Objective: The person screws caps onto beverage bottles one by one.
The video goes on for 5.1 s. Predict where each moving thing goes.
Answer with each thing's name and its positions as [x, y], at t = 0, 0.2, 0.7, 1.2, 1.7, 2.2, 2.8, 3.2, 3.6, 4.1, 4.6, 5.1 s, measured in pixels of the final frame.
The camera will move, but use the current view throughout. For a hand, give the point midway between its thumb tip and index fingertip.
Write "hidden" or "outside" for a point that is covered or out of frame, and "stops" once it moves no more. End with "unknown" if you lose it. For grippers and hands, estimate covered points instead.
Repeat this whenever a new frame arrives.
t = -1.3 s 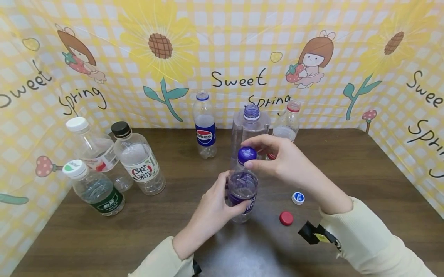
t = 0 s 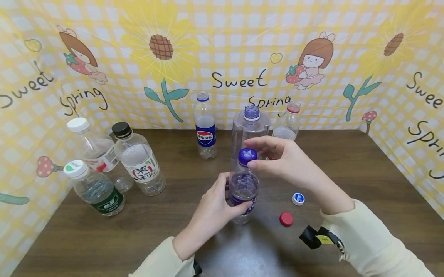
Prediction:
clear bottle with purple label: [243, 192] [243, 192] [244, 192] [243, 192] [243, 191] [243, 192] [243, 192] [243, 191] [243, 191] [242, 191] [239, 190] [225, 188]
purple bottle cap: [248, 157] [248, 157] [248, 157] [248, 157] [247, 157] [247, 157] [247, 156] [246, 155] [247, 155] [246, 155] [241, 155] [225, 152]
left hand: [235, 188] [235, 188] [236, 189] [235, 188] [235, 188] [234, 187] [234, 188] [234, 187] [235, 187] [235, 186] [230, 185] [217, 182]
right hand: [239, 155] [240, 156] [239, 158] [239, 158] [239, 157] [238, 159] [236, 157] [237, 155] [238, 155] [239, 155] [250, 154] [282, 161]

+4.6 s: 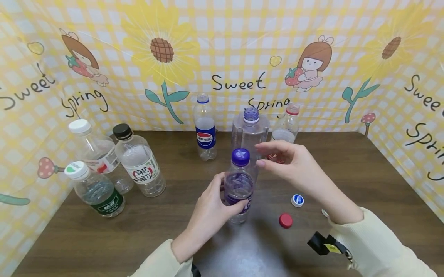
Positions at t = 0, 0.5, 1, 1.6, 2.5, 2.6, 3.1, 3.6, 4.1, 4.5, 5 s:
clear bottle with purple label: [239, 192] [225, 189] [184, 185] [148, 187] [139, 184] stops
purple bottle cap: [241, 156] [224, 154] [174, 149] [131, 153] [118, 151] stops
left hand: [230, 186] [216, 183] [178, 181] [141, 184] [130, 181] [130, 181] [127, 180] [121, 183] [175, 182] [194, 150] [193, 131]
right hand: [250, 155] [281, 162] [292, 177] [287, 192] [285, 200] [285, 200] [285, 200] [286, 200] [288, 199] stops

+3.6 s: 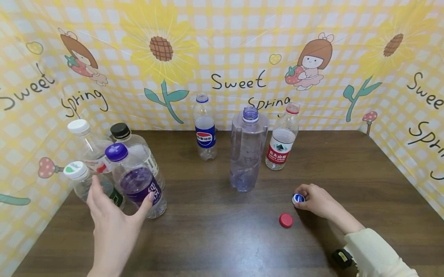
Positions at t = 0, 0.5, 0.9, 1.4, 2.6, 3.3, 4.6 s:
Pepsi bottle with blue label: [205, 132] [205, 132] [205, 132] [205, 132] [203, 134] [203, 148] [239, 196]
blue and white bottle cap: [298, 199] [300, 198] [302, 197] [300, 196] [301, 190] [306, 171] [260, 158]
left hand: [119, 183] [173, 182] [193, 149] [193, 131] [196, 130] [196, 142] [230, 193]
right hand: [286, 200] [288, 198] [289, 196] [288, 196] [288, 189] [293, 169] [247, 157]

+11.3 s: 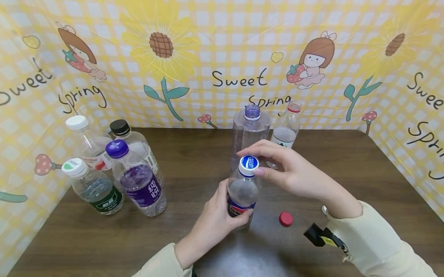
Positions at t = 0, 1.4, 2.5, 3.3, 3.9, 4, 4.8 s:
Pepsi bottle with blue label: [242, 197] [241, 196] [241, 196] [241, 196] [241, 197] [241, 198] [203, 155]
blue and white bottle cap: [249, 164] [248, 163] [248, 163] [247, 163] [248, 164] [249, 164] [196, 121]
left hand: [235, 194] [235, 193] [235, 193] [235, 194] [235, 193] [234, 192] [198, 154]
right hand: [238, 163] [239, 164] [239, 164] [237, 165] [238, 164] [239, 164] [310, 184]

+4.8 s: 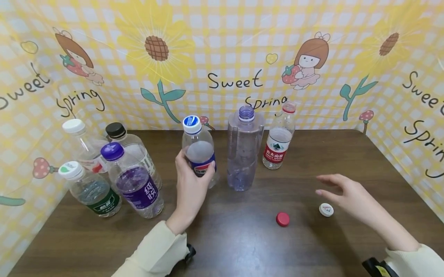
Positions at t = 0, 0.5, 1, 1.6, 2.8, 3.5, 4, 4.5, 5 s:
Pepsi bottle with blue label: [199, 156] [193, 139] [189, 138] stops
blue and white bottle cap: [191, 123] [190, 108] [183, 106] stops
tall purple-tinted bottle: [243, 150] [243, 150] [243, 150] [243, 150] [244, 150] [241, 162] [247, 184] [246, 188] [244, 189]
white printed bottle cap: [326, 209] [326, 209] [326, 208] [327, 209] [329, 195] [322, 178] [304, 157] [273, 141] [249, 146]
left hand: [194, 155] [186, 140] [183, 137] [192, 139] [231, 148] [228, 160] [232, 181] [233, 187] [233, 187]
right hand: [306, 184] [317, 206] [316, 207] [315, 207] [317, 194] [309, 177] [291, 156] [259, 141] [239, 146]

